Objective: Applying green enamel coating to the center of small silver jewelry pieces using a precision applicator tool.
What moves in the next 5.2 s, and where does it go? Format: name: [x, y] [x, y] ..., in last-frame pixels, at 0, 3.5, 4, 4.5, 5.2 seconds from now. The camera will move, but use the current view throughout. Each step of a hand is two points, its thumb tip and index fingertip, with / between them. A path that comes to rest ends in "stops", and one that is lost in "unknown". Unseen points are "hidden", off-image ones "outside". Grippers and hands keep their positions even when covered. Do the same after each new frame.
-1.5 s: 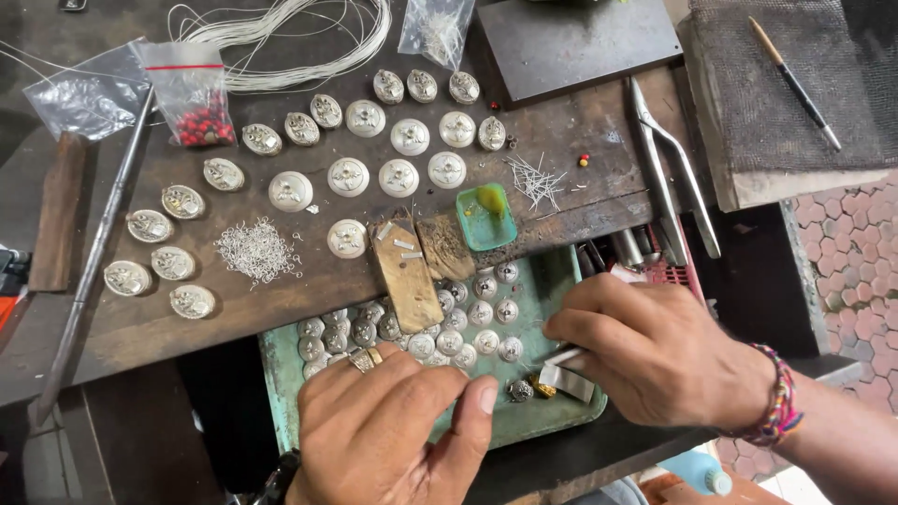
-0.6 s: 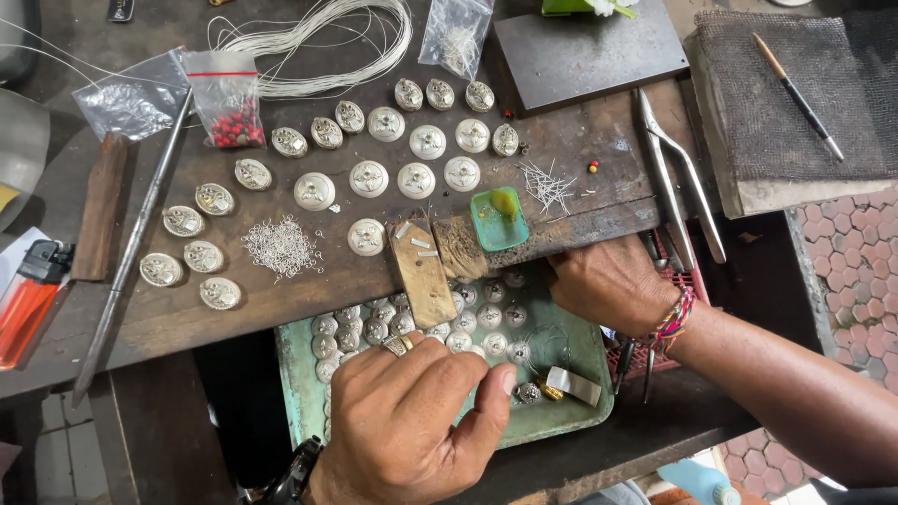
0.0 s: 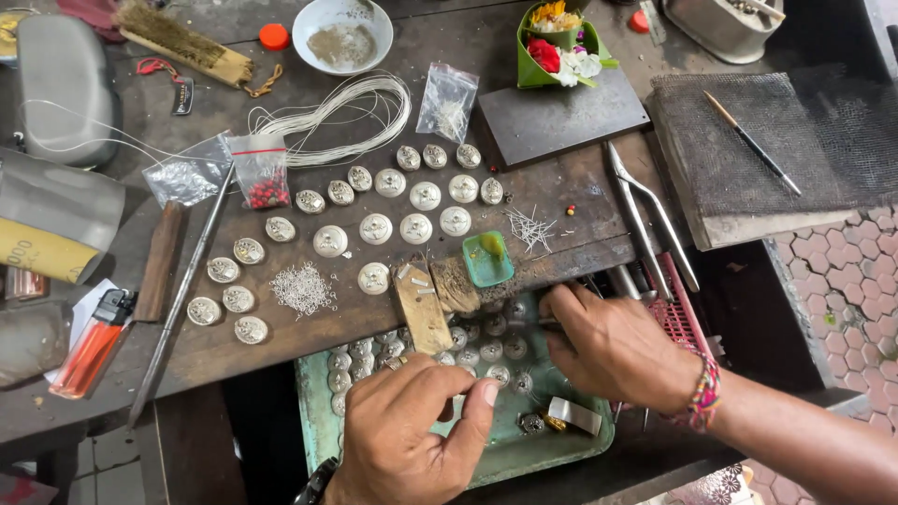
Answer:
long metal tweezers: hidden [575, 175] [572, 173] [598, 207] [548, 313]
ornate domed silver jewelry piece: hidden hidden hidden [462, 351] [411, 305]
right hand: [554, 336]/[553, 316] [530, 173]/[538, 165] [526, 171]/[538, 164] [551, 211]/[572, 202] [507, 324]/[508, 312]

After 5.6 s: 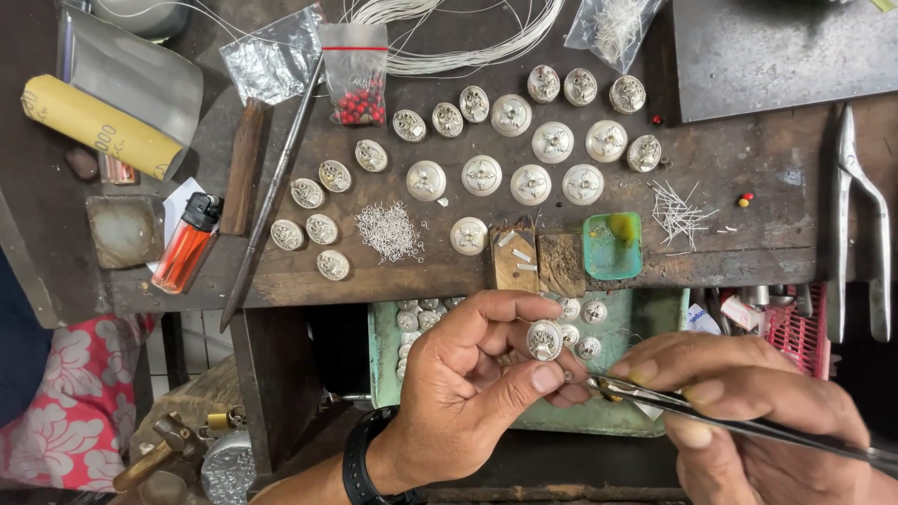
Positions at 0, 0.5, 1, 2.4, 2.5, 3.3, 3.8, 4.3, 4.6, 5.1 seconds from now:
long metal tweezers: [741, 424] [731, 433] [725, 426] [777, 292] [759, 287] [757, 283] [742, 378] [726, 387] stops
ornate domed silver jewelry piece: [544, 339] [538, 338] [539, 337] [555, 339] [554, 340] [554, 341] [557, 349] stops
left hand: [553, 367]/[556, 314] [551, 368]/[549, 316] [551, 368]/[549, 316] [572, 365]/[565, 316] [570, 364]/[563, 315] [569, 363]/[565, 316] [564, 375]/[563, 320] stops
right hand: [693, 415]/[709, 397] [662, 421]/[693, 406] [655, 412]/[676, 404] [703, 266]/[735, 268] [691, 263]/[720, 260] [688, 258]/[716, 258] [703, 371]/[744, 357] [660, 377]/[692, 369] [652, 376]/[676, 365] [652, 378]/[679, 364]

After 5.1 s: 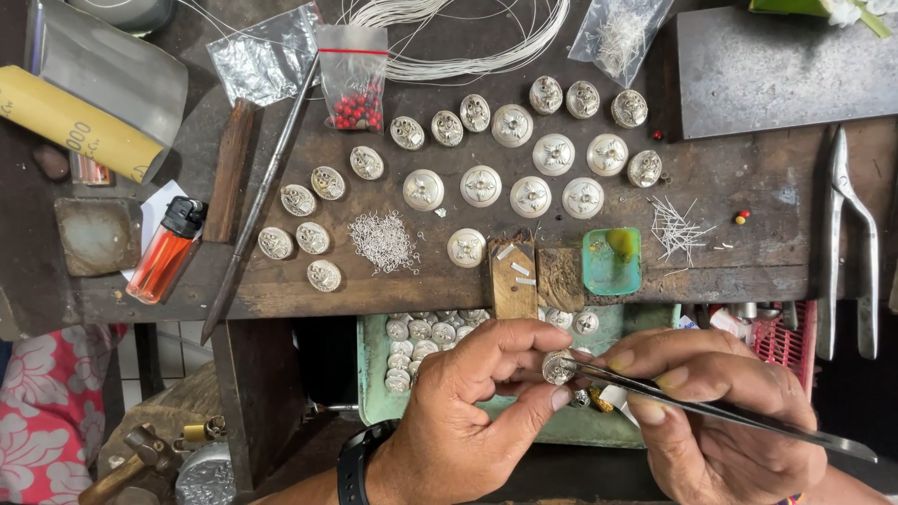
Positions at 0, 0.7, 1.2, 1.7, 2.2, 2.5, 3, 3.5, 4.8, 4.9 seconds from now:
long metal tweezers: [724, 410] [722, 412] [723, 410] [729, 409] [721, 406] [720, 405] [722, 407] [732, 408] [723, 433] [721, 439]
right hand: [652, 398]/[681, 386] [651, 399]/[676, 385] [652, 399]/[681, 384] [657, 391]/[678, 389] [647, 388]/[672, 387] [649, 387]/[676, 384] [649, 391]/[677, 386] [661, 391]/[693, 386] [659, 415]/[688, 407] [651, 414]/[681, 411]

